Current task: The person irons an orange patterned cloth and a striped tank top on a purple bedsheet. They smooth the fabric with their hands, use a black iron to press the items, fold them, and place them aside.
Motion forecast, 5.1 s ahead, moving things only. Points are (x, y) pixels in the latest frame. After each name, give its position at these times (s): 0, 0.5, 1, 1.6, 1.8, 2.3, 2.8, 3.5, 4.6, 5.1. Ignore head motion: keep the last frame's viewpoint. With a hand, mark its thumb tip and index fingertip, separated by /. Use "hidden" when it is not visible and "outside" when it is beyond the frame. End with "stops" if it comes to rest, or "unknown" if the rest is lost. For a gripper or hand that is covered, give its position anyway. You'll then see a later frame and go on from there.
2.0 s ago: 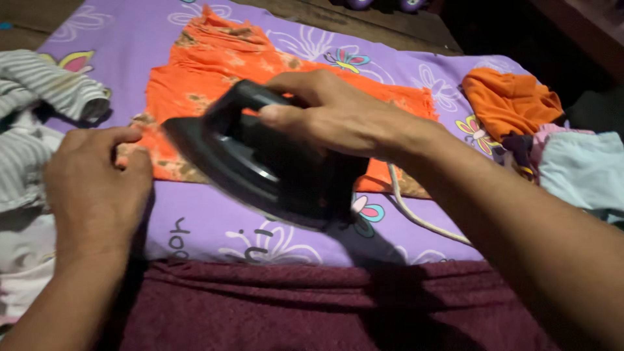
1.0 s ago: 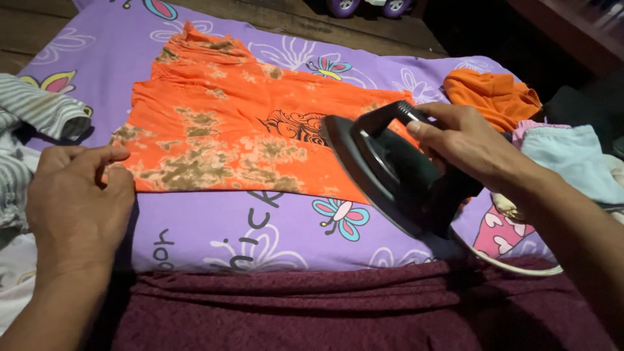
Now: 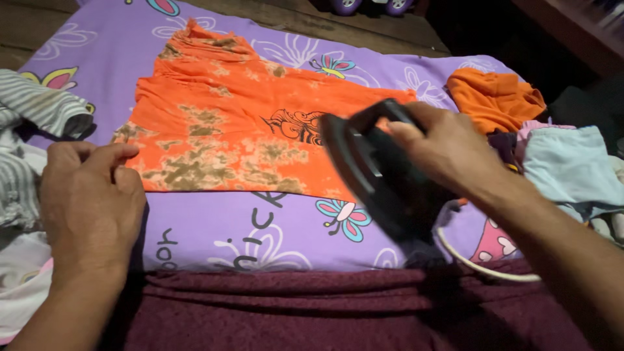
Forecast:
black iron: (388, 175) (416, 162) (416, 162) (416, 162) (416, 162) (416, 162) (416, 168) (258, 182) (364, 175) (371, 174)
orange patterned shirt: (268, 127) (263, 129) (256, 131) (260, 113) (265, 112) (267, 117) (279, 128) (224, 102) (269, 130) (282, 132)
left hand: (123, 171)/(130, 154) (153, 145)/(164, 121) (192, 155)/(198, 132) (110, 73)/(133, 90) (160, 144)/(180, 126) (152, 151)/(158, 111) (148, 158)/(139, 141) (134, 166)/(124, 139) (130, 165)/(134, 148) (216, 146)/(214, 142)
right hand: (389, 123)/(394, 112) (371, 80)/(378, 47) (234, 93)/(246, 105) (236, 192)/(229, 185) (241, 187)/(230, 170) (254, 193)/(236, 180) (425, 103)/(436, 118) (253, 116)/(258, 124) (360, 110)/(364, 107) (373, 112)/(376, 112)

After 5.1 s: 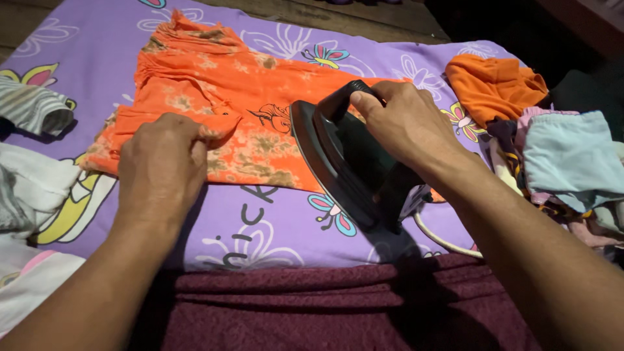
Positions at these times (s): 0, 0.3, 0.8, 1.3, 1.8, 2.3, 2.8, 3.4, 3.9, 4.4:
black iron: (356, 161) (354, 160) (285, 163) (214, 153) (181, 154) (255, 159) (387, 153) (448, 144) (475, 136) (451, 85)
orange patterned shirt: (265, 122) (263, 120) (229, 96) (168, 70) (306, 151) (276, 121) (276, 121) (276, 121) (276, 121) (278, 111)
left hand: (199, 139)/(198, 134) (205, 163)/(212, 158) (199, 172)/(196, 161) (116, 150)/(102, 167) (102, 162)/(92, 173) (156, 146)/(157, 134) (202, 160)/(187, 127) (204, 161)/(189, 128) (201, 194)/(209, 149) (157, 161)/(181, 138)
right hand: (356, 97)/(360, 98) (355, 97)/(358, 95) (283, 107)/(290, 113) (195, 92)/(213, 104) (148, 93)/(169, 109) (238, 92)/(260, 97) (389, 90)/(402, 89) (447, 88)/(464, 91) (477, 77)/(496, 59) (389, 169)/(381, 155)

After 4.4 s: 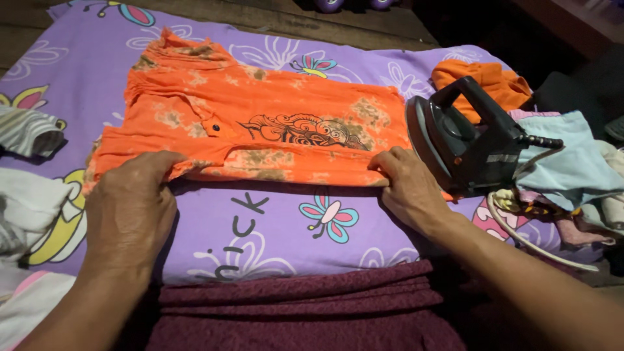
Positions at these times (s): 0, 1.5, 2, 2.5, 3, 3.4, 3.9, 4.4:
orange patterned shirt: (273, 127) (277, 151) (257, 158) (262, 158) (276, 158) (268, 142) (266, 168) (261, 168)
left hand: (152, 181)/(176, 157) (162, 77)/(160, 71) (190, 91)/(179, 76) (195, 93)/(183, 69) (189, 81)/(161, 84) (147, 55)/(107, 28) (134, 181)/(115, 112) (141, 179)/(114, 131)
right hand: (382, 178)/(374, 165) (340, 88)/(338, 82) (192, 55)/(188, 51) (246, 57)/(239, 43) (342, 111)/(337, 91) (391, 84)/(385, 71) (405, 145)/(393, 139) (307, 138)/(294, 126)

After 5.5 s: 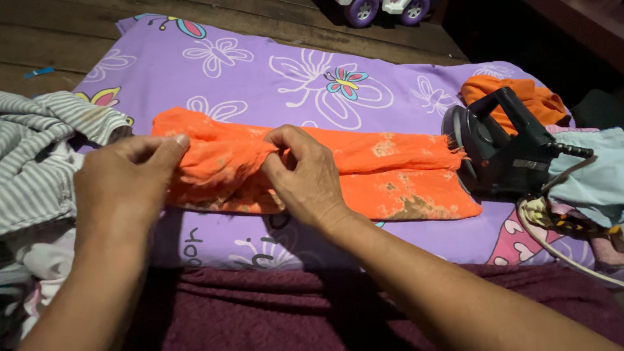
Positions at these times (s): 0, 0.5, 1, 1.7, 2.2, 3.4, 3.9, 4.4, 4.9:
black iron: (501, 148) (501, 148) (501, 148) (501, 148) (501, 148) (501, 148) (501, 148) (501, 148) (485, 150)
orange patterned shirt: (336, 171) (322, 164) (320, 169) (322, 172) (324, 174) (322, 168) (320, 172) (334, 167) (302, 173)
left hand: (176, 149)/(162, 151) (177, 150)/(170, 116) (134, 179)/(157, 156) (155, 130)/(148, 129) (181, 160)/(184, 135) (158, 170)/(171, 119) (165, 154)/(157, 121) (230, 160)/(231, 140) (220, 170)/(212, 138)
right hand: (269, 155)/(270, 147) (254, 184)/(244, 171) (259, 189)/(249, 183) (257, 147)/(262, 143) (250, 152)/(254, 138) (237, 145)/(242, 136) (224, 181)/(209, 154) (262, 171)/(258, 138) (469, 113)/(490, 85)

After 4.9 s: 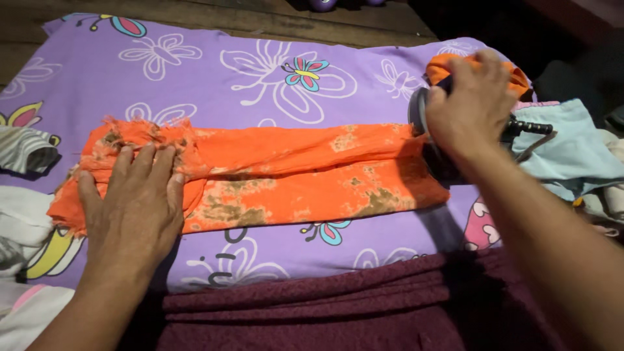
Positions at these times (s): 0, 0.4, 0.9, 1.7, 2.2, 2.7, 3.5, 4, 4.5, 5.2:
black iron: (453, 132) (467, 139) (371, 76) (226, 167) (333, 150) (389, 148) (212, 162) (392, 155) (247, 171) (226, 174)
left hand: (176, 181)/(164, 147) (182, 185)/(163, 162) (170, 182)/(142, 146) (138, 189)/(138, 169) (134, 192)/(129, 169) (134, 192)/(129, 167) (139, 198)/(132, 171) (140, 196)/(131, 172) (141, 199)/(124, 168) (134, 184)/(124, 164)
right hand: (433, 97)/(450, 67) (462, 93)/(472, 104) (415, 8)/(407, 8) (239, 130)/(224, 104) (334, 105)/(344, 94) (397, 109)/(395, 112) (222, 118)/(233, 105) (394, 110)/(404, 110) (273, 131)/(258, 98) (258, 130)/(245, 98)

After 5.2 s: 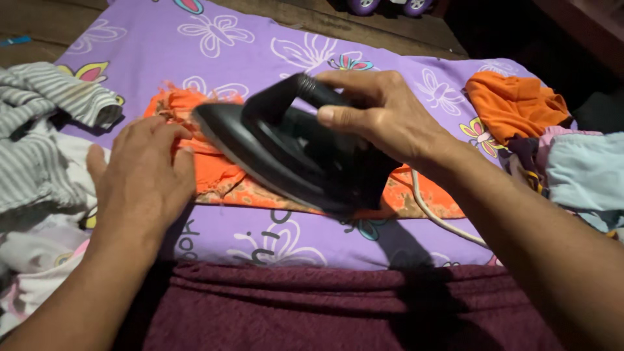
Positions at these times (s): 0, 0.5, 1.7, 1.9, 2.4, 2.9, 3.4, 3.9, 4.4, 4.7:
black iron: (297, 151) (298, 155) (268, 141) (248, 131) (254, 133) (420, 156) (415, 164) (339, 146) (477, 143) (483, 141)
orange patterned shirt: (229, 175) (231, 180) (226, 176) (317, 166) stops
left hand: (185, 151)/(178, 131) (198, 120)/(200, 107) (174, 131)/(140, 77) (161, 131)/(118, 98) (199, 120)/(196, 106) (202, 143)/(194, 114) (200, 140)/(192, 110) (196, 145)/(189, 115) (196, 141)/(191, 112) (189, 138)/(179, 113)
right hand: (318, 116)/(306, 84) (311, 128)/(305, 94) (269, 110)/(260, 73) (240, 94)/(235, 62) (252, 80)/(267, 71) (428, 109)/(441, 97) (432, 133)/(418, 109) (344, 103)/(351, 88) (489, 108)/(495, 95) (490, 107)/(510, 87)

